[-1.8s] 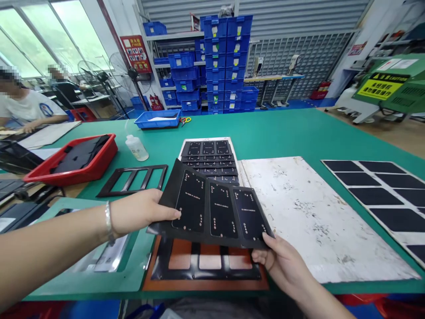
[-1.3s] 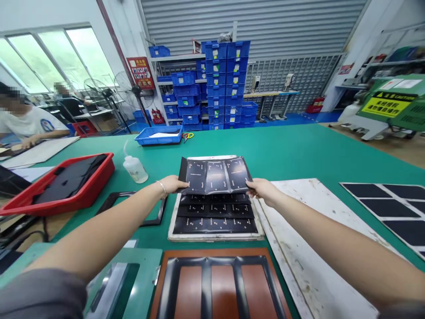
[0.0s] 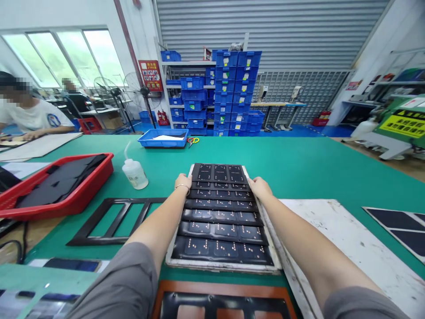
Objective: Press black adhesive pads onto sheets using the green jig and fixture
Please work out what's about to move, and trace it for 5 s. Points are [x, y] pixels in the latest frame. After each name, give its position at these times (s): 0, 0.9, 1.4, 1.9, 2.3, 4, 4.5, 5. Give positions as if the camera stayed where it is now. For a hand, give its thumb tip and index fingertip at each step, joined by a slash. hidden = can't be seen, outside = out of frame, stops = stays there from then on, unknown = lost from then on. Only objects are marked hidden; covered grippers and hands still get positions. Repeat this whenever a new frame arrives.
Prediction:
stained white board: [339, 244] [361, 306] [370, 311] [337, 237] [220, 209] [222, 217] stops
white board with black pads: [404, 229] [404, 229] [404, 229] [404, 229] [404, 229] outside outside outside
green hinged jig lid: [46, 292] [46, 292] [46, 292] [46, 292] [46, 292] [46, 292] outside outside
left hand: [191, 176]/[188, 175] outside outside [287, 290]/[283, 244] [183, 211]/[182, 208] unknown
right hand: [249, 179]/[252, 183] outside outside outside/[415, 237] [256, 210]/[258, 200] outside outside outside

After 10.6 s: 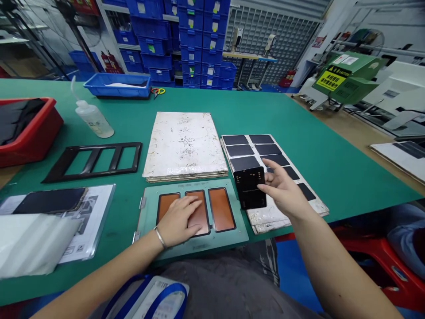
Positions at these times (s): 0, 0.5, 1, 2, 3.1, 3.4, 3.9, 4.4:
black adhesive pad: [250, 188] [222, 203] [228, 204] [222, 208] stops
black adhesive pad: [254, 179] [254, 179] [254, 179] [254, 179] [249, 181] [254, 173] [193, 212] [195, 213]
left hand: [202, 227]/[203, 202] [222, 208]/[221, 199] [216, 235]/[209, 191] [215, 237]/[210, 192] [206, 241]/[202, 194] [187, 247]/[185, 196] [188, 243]/[184, 196] [188, 242]/[185, 197]
right hand: [259, 185]/[261, 161] [230, 198]/[232, 174] [229, 194]/[230, 169] [225, 200]/[220, 187] [241, 186]/[250, 171] [257, 171]/[262, 153] [196, 200]/[192, 189] [195, 199]/[191, 191]

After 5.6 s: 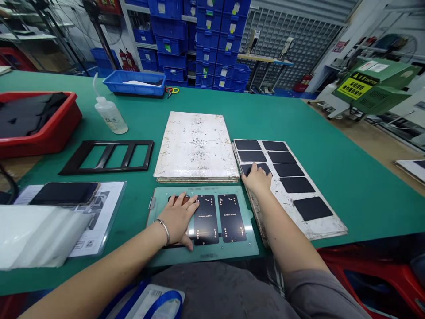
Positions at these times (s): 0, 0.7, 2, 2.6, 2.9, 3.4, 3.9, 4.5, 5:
green hinged jig lid: [203, 220] [203, 220] [203, 220] [203, 220] [203, 220] [210, 217] [36, 233] [52, 232] [52, 232]
black adhesive pad: [256, 169] [236, 181] [172, 224] stops
left hand: [195, 252]/[199, 204] [189, 247]/[191, 201] [166, 266]/[170, 217] [197, 270]/[196, 214] [198, 284]/[207, 226] [185, 270]/[190, 216] [90, 268]/[103, 271] [137, 241]/[143, 226] [136, 240]/[142, 225]
right hand: [242, 174]/[255, 164] [242, 169]/[247, 153] [180, 226]/[178, 206] [205, 222]/[201, 207] [232, 221]/[235, 191] [272, 186]/[255, 162] [195, 233]/[190, 206] [156, 219]/[158, 213] [157, 214]/[163, 222]

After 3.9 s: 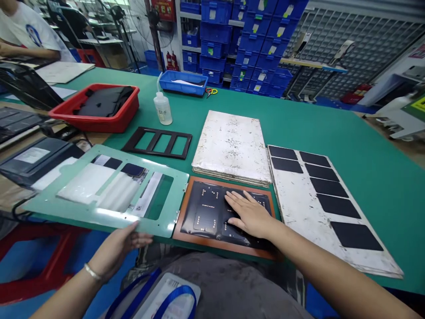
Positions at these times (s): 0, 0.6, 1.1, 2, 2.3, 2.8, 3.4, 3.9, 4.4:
green hinged jig lid: [113, 186] [120, 189] [120, 189] [120, 189] [120, 189] [120, 189] [120, 189] [177, 200] [242, 212]
black three-window sheet: [227, 214] [227, 214] [230, 214] [251, 204] [260, 177] [234, 156] stops
black adhesive pad: [258, 217] [258, 217] [258, 217] [266, 215] [285, 189] [254, 160] stops
black adhesive pad: [232, 215] [232, 215] [232, 215] [252, 207] [262, 179] [235, 156] stops
black adhesive pad: [208, 208] [208, 208] [208, 208] [240, 192] [242, 161] [218, 152] stops
black adhesive pad: [287, 165] [287, 165] [287, 165] [287, 165] [287, 165] [287, 165] [286, 162] [283, 164] [327, 168]
left hand: [146, 222]/[152, 229] [182, 212]/[183, 202] [181, 211]/[182, 202] [248, 205]/[246, 204] [249, 167]/[243, 168] [209, 154]/[205, 153] [204, 158]/[197, 159] unknown
right hand: [227, 221]/[222, 197] [196, 199]/[194, 195] [194, 195]/[197, 204] [272, 236]/[242, 230] [297, 202]/[287, 197] [261, 168]/[267, 174] [275, 162]/[285, 162] [271, 165]/[287, 156] [339, 158]/[352, 151]

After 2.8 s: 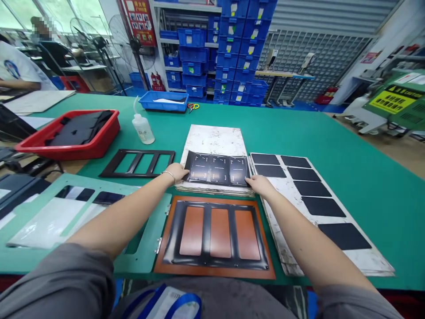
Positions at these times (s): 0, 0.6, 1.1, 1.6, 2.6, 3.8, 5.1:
green hinged jig lid: [76, 222] [76, 222] [164, 231] [228, 238] [219, 233] stops
black adhesive pad: [270, 170] [268, 169] [266, 171] [305, 173] [251, 231] [248, 235] [248, 235]
left hand: [191, 171]/[188, 171] [184, 179]/[178, 179] unknown
right hand: [244, 179]/[251, 185] [258, 171]/[268, 170] [255, 175]/[269, 164] [312, 163]/[322, 155] [253, 216]/[249, 207] [260, 163]/[264, 160] [253, 159]/[262, 152]

